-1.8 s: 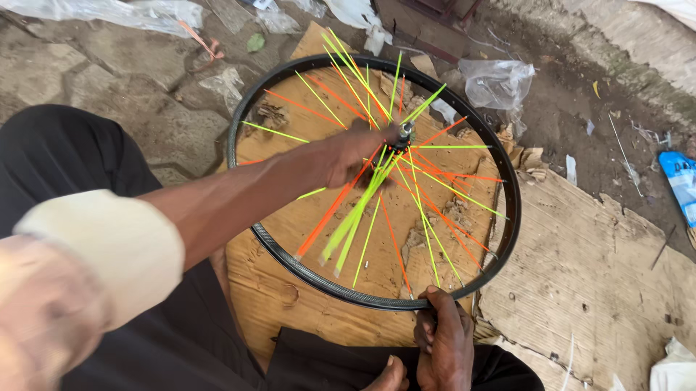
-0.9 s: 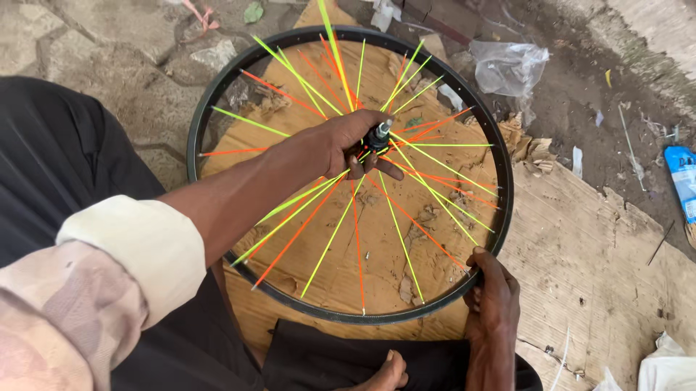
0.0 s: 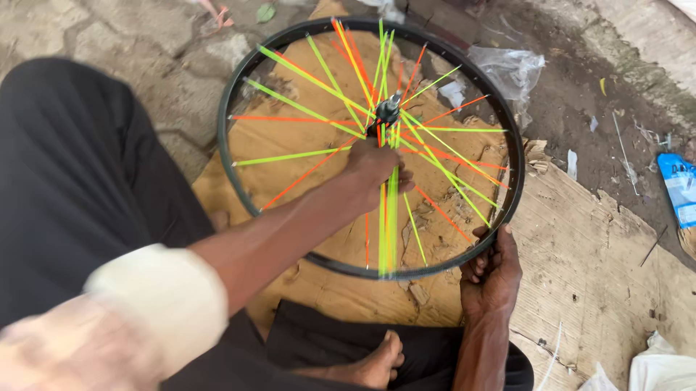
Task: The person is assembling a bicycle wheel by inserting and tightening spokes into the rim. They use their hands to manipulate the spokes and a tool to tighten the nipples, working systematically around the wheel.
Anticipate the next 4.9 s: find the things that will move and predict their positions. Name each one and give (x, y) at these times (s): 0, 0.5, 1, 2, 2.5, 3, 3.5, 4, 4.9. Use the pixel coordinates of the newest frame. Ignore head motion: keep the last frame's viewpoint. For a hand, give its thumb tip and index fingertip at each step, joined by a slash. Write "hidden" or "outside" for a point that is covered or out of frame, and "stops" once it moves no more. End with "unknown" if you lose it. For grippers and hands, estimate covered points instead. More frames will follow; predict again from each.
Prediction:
black bicycle wheel with neon spokes: (373, 141) (372, 142) (368, 140) (363, 138) (364, 137) (357, 140) stops
left hand: (401, 153)/(397, 152) (381, 141)/(381, 146) (389, 152)/(398, 170) (414, 200)/(400, 172) (447, 235)/(420, 229) (442, 227)/(425, 230) (451, 239)/(426, 229) (437, 232)/(422, 228) (432, 235)/(421, 228)
right hand: (509, 229)/(481, 234) (506, 232)/(477, 238) (500, 228)/(474, 235) (495, 227)/(468, 234) (495, 229)/(468, 236) (466, 285)/(466, 268) (468, 275)/(458, 275) (464, 276)/(464, 271) (440, 279)/(449, 275)

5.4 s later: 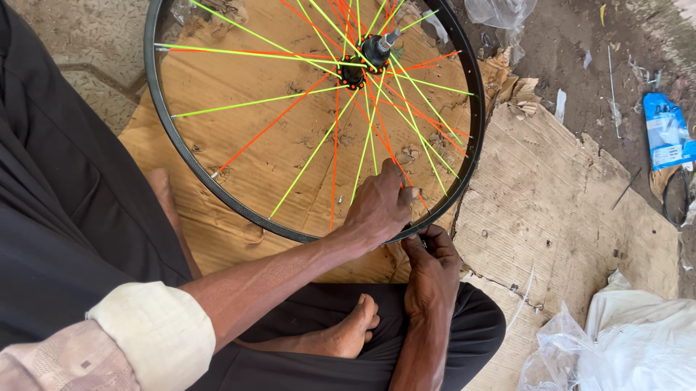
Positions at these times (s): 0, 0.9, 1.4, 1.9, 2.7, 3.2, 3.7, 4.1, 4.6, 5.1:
handful of small metal spoke nipples: (425, 244) (423, 246) (422, 246) (424, 242) (421, 246) (424, 242) (433, 247) (432, 251) (425, 262) hidden
left hand: (412, 190)/(396, 187) (413, 194)/(391, 169) (407, 230)/(417, 210) (412, 227)/(427, 203) (411, 223)/(423, 202) (367, 194)/(356, 182) (399, 204)/(382, 194) (417, 197)/(401, 193) (419, 198)/(405, 197) (421, 196)/(407, 193)
right hand: (407, 235)/(414, 229) (411, 231)/(415, 227) (404, 232)/(408, 226) (408, 231)/(408, 226) (403, 237)/(410, 230) (405, 232)/(409, 225) (444, 237)/(448, 224) (448, 233)/(444, 230) (432, 230)/(432, 230) (424, 234)/(431, 228)

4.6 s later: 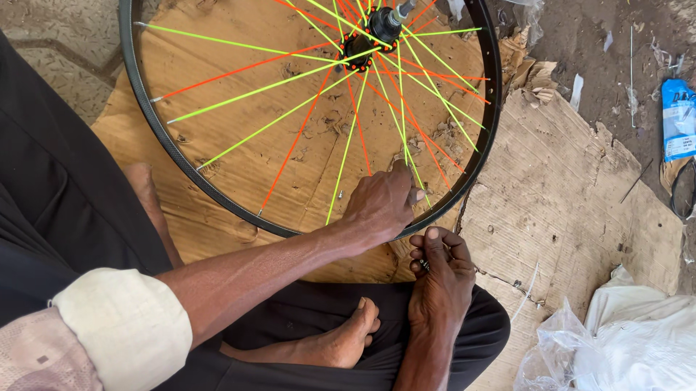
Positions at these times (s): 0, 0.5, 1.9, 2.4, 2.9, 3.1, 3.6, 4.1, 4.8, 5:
black bicycle wheel with neon spokes: (332, 61) (330, 60) (326, 58) (324, 57) (328, 60) (326, 59) (320, 40) (340, 55) (336, 63) (332, 58)
handful of small metal spoke nipples: (424, 264) hidden (426, 242) hidden hidden hidden hidden (430, 243) hidden hidden
left hand: (418, 197)/(403, 195) (421, 196)/(406, 191) (407, 222)/(422, 204) (411, 218)/(425, 193) (412, 215)/(427, 190) (409, 214)/(423, 192) (434, 218)/(440, 181) (375, 5)/outside (338, 26)/(402, 3) (331, 21)/outside
right hand: (432, 231)/(431, 230) (423, 235)/(430, 228) (408, 228)/(420, 221) (412, 227)/(411, 221) (411, 228)/(418, 220) (415, 227)/(421, 216) (421, 215)/(424, 209) (451, 228)/(446, 220) (409, 214)/(398, 207) (428, 206)/(419, 209)

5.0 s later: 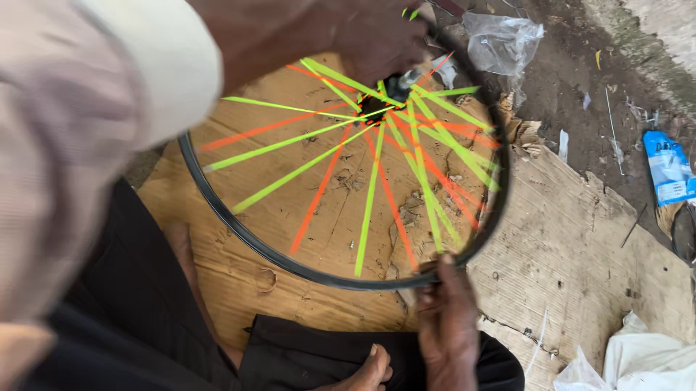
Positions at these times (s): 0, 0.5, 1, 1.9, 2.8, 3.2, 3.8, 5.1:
black bicycle wheel with neon spokes: (355, 122) (347, 96) (346, 99) (353, 98) (351, 100) (352, 100) (345, 106) (333, 110)
left hand: (353, 89)/(409, 65) (253, 44)/(298, 3) (371, 58)/outside (345, 99)/(353, 81) (385, 118)/(380, 118) (377, 117)/(391, 120) (427, 169)/(379, 136) (414, 248)/(417, 252)
right hand: (448, 259)/(438, 261) (497, 204)/(479, 210) (506, 217)/(478, 214) (498, 225)/(479, 227) (492, 230)/(473, 233) (489, 229)/(471, 232) (475, 228)/(465, 229) (453, 277)/(444, 268)

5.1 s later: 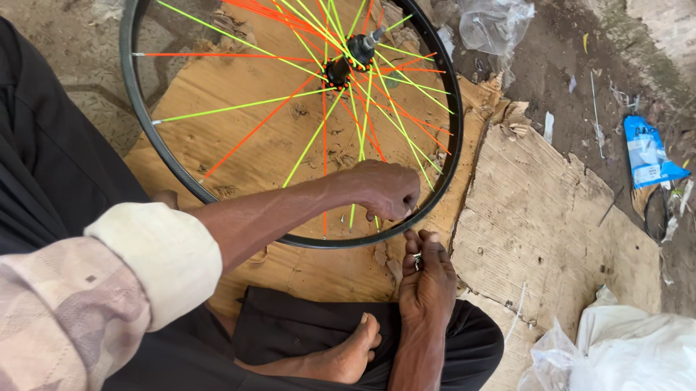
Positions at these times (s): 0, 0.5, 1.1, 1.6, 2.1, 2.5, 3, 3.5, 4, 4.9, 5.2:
black bicycle wheel with neon spokes: (313, 83) (312, 84) (313, 84) (314, 81) (313, 79) (312, 76) (311, 74) (318, 74) (313, 79) (300, 77) (302, 73)
handful of small metal spoke nipples: (418, 260) (420, 261) (418, 258) hidden hidden hidden hidden hidden hidden (402, 250) (401, 253)
left hand: (393, 209)/(396, 214) (393, 211)/(406, 211) (394, 217)/(407, 214) (397, 219)/(405, 205) (393, 219)/(406, 205) (399, 223)/(409, 196) (405, 223)/(409, 198) (401, 220)/(412, 193) (409, 202)/(424, 186) (385, 218)/(380, 212) (365, 221)/(380, 218)
right hand: (431, 238)/(424, 232) (434, 237)/(432, 236) (430, 240)/(429, 231) (400, 233)/(410, 227) (402, 230)/(407, 224) (397, 227)/(404, 219) (399, 223)/(399, 219) (401, 223)/(401, 219) (413, 231)/(414, 221) (419, 229)/(416, 223) (397, 240)/(402, 232)

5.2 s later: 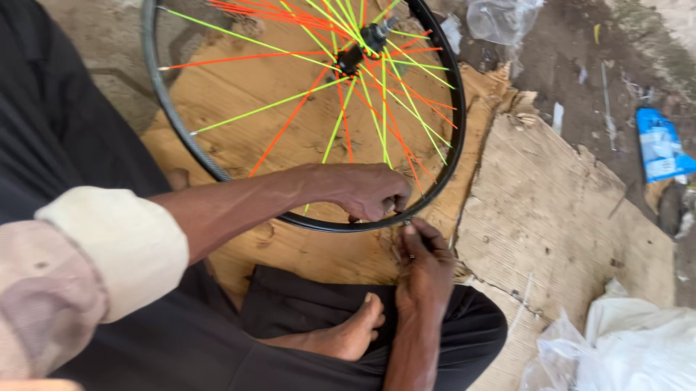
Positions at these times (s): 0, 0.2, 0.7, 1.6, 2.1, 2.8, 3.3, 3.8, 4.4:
black bicycle wheel with neon spokes: (323, 67) (326, 72) (327, 75) (332, 68) (336, 66) (345, 76) (354, 62) (351, 71) (342, 73)
left hand: (381, 213)/(395, 210) (383, 215)/(401, 212) (383, 211)/(400, 208) (410, 221)/(416, 200) (411, 209)/(425, 186) (420, 195)/(431, 164) (352, 41)/(382, 9) (336, 30)/(337, 25) (344, 53)/(366, 24)
right hand: (411, 232)/(417, 224) (402, 233)/(411, 230) (392, 235)/(402, 234) (398, 224)/(408, 222) (402, 221)/(408, 220) (417, 225)/(419, 221) (423, 208)/(433, 209) (492, 188)/(503, 180) (481, 178)/(486, 164)

